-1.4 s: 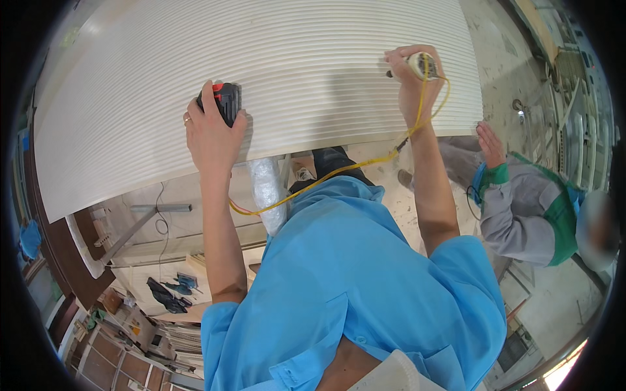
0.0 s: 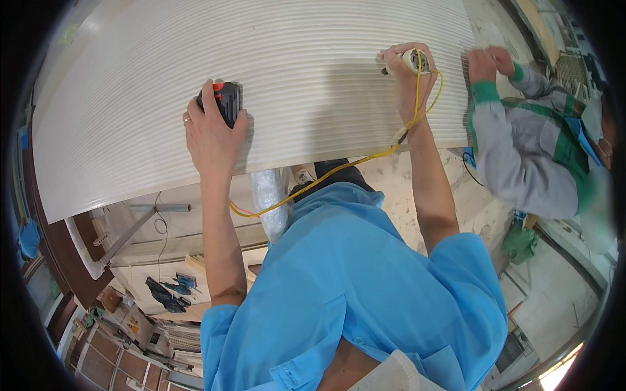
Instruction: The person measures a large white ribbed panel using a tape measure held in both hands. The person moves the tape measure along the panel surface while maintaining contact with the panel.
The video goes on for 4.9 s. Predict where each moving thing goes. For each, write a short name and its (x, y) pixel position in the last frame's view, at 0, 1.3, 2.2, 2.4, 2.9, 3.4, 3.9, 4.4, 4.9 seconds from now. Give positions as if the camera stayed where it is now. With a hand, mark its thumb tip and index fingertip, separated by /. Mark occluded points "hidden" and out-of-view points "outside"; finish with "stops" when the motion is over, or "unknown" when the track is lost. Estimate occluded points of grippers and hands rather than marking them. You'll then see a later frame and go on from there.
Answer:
black and red battery pack: (222, 103) (221, 91) (219, 87) (218, 88) (219, 80) (215, 69) (214, 76) stops
cream handheld tool with yellow cord: (412, 62) (417, 37) (423, 48) (416, 52) (415, 41) (410, 25) (423, 28) (419, 26) (413, 20)
left hand: (239, 114)/(209, 81) (238, 102)/(208, 70) (235, 98)/(206, 68) (235, 100)/(206, 70) (234, 91)/(206, 61) (229, 82)/(202, 53) (230, 88)/(201, 59) stops
right hand: (389, 53)/(397, 51) (394, 29)/(399, 27) (397, 39)/(405, 37) (392, 46)/(398, 43) (391, 32)/(397, 31) (385, 21)/(391, 19) (397, 21)/(402, 19) (394, 20)/(401, 17) (388, 12)/(396, 11)

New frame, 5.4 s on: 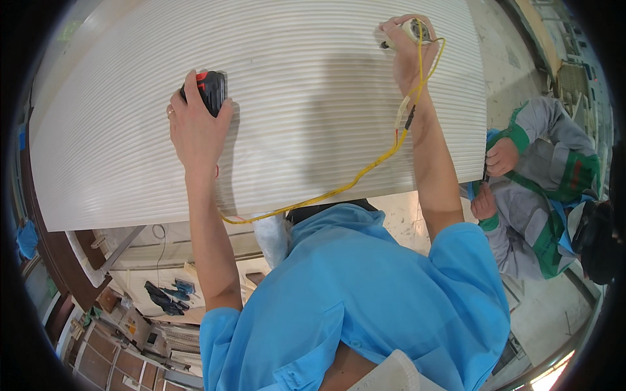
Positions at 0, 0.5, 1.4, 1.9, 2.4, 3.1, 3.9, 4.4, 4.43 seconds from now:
black and red battery pack: (206, 91) (207, 88) (204, 83) (203, 82) (203, 80) (201, 73) (202, 64) (201, 58) (201, 58)
cream handheld tool with yellow cord: (413, 32) (420, 22) (421, 5) (416, 2) (403, 2) outside outside outside outside
left hand: (224, 104)/(192, 73) (222, 101)/(192, 71) (222, 96)/(190, 66) (222, 92)/(190, 65) (220, 90)/(188, 62) (218, 84)/(187, 55) (217, 75)/(187, 47) (217, 69)/(188, 41) (217, 69)/(188, 41)
right hand: (386, 24)/(394, 22) (392, 16)/(400, 15) (390, 1)/(399, 2) outside outside outside outside outside outside

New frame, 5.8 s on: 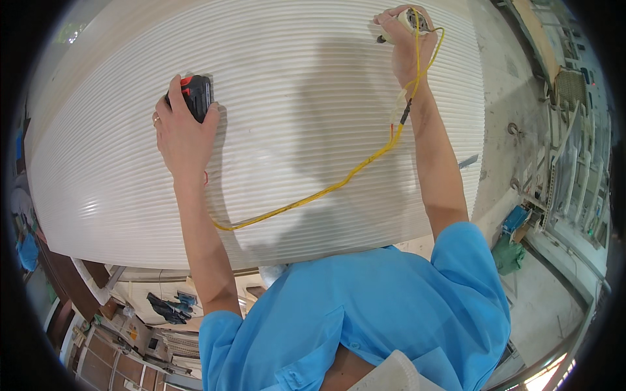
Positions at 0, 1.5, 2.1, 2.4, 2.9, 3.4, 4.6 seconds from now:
cream handheld tool with yellow cord: (411, 22) (405, 9) outside outside outside outside outside
right hand: (381, 19)/(388, 18) (378, 2)/(385, 2) outside outside outside outside outside

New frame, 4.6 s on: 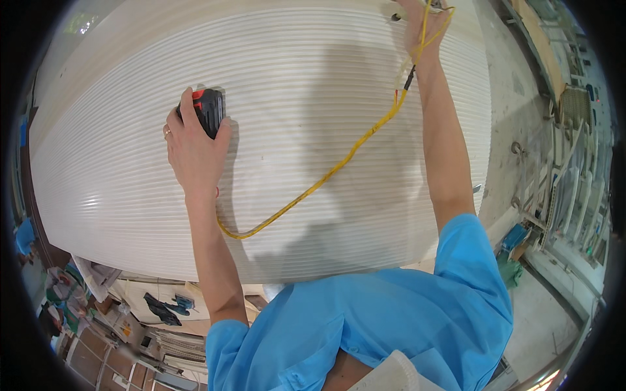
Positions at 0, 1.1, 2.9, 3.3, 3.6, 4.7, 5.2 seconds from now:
black and red battery pack: (204, 110) (204, 108) (145, 219) (142, 218) (148, 217) (148, 208) (149, 207)
cream handheld tool with yellow cord: (430, 5) (415, 4) (322, 293) (326, 272) (387, 286) (375, 274) (370, 270)
left hand: (223, 122)/(188, 90) (224, 119)/(190, 87) (161, 226)/(130, 211) (156, 223)/(126, 207) (163, 225)/(132, 205) (162, 216)/(133, 195) (163, 215)/(133, 194)
right hand: outside outside (293, 285)/(307, 288) (298, 267)/(312, 267) (368, 273)/(376, 272) (355, 261)/(364, 260) (348, 257)/(359, 256)

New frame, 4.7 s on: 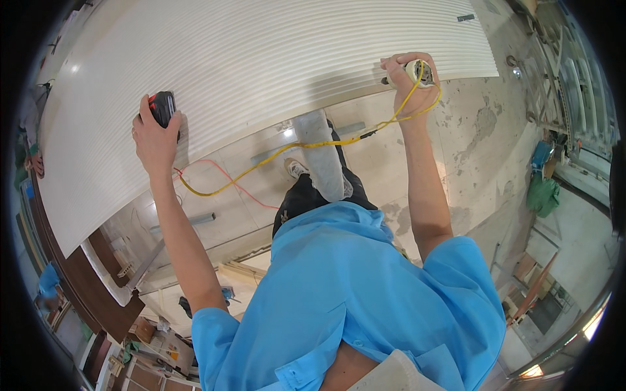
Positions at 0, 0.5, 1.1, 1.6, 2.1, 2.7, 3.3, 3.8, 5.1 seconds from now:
black and red battery pack: (160, 108) (161, 107) (162, 106) (162, 105) (163, 103) (161, 102) (161, 100) (161, 95) (160, 80)
cream handheld tool with yellow cord: (418, 73) (410, 67) (421, 54) (410, 44) (402, 41) (410, 27) (397, 24) (404, 14) (388, 9)
right hand: (391, 63)/(399, 61) (381, 58)/(391, 55) (392, 47)/(400, 43) (385, 38)/(392, 34) (377, 33)/(385, 29) (380, 23)/(388, 19) (372, 19)/(379, 14) (375, 10)/(383, 5) (362, 4)/(371, 1)

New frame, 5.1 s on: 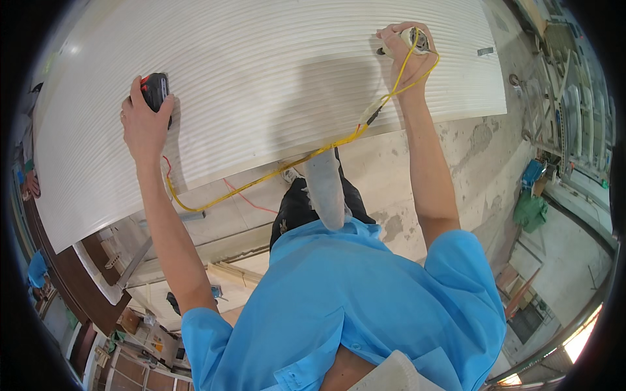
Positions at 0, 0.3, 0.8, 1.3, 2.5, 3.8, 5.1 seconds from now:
black and red battery pack: (154, 92) (153, 90) (154, 90) (153, 88) (151, 80) (150, 68) (149, 59)
cream handheld tool with yellow cord: (412, 41) (418, 34) (409, 30) (411, 23) (404, 9) (392, 2) outside
left hand: (169, 96)/(138, 78) (168, 95)/(138, 76) (168, 94)/(138, 75) (168, 93)/(138, 74) (166, 84)/(136, 67) (165, 73)/(136, 56) (162, 63)/(136, 46)
right hand: (384, 32)/(394, 29) (390, 27)/(400, 24) (383, 20)/(395, 18) (382, 15)/(394, 12) outside outside outside

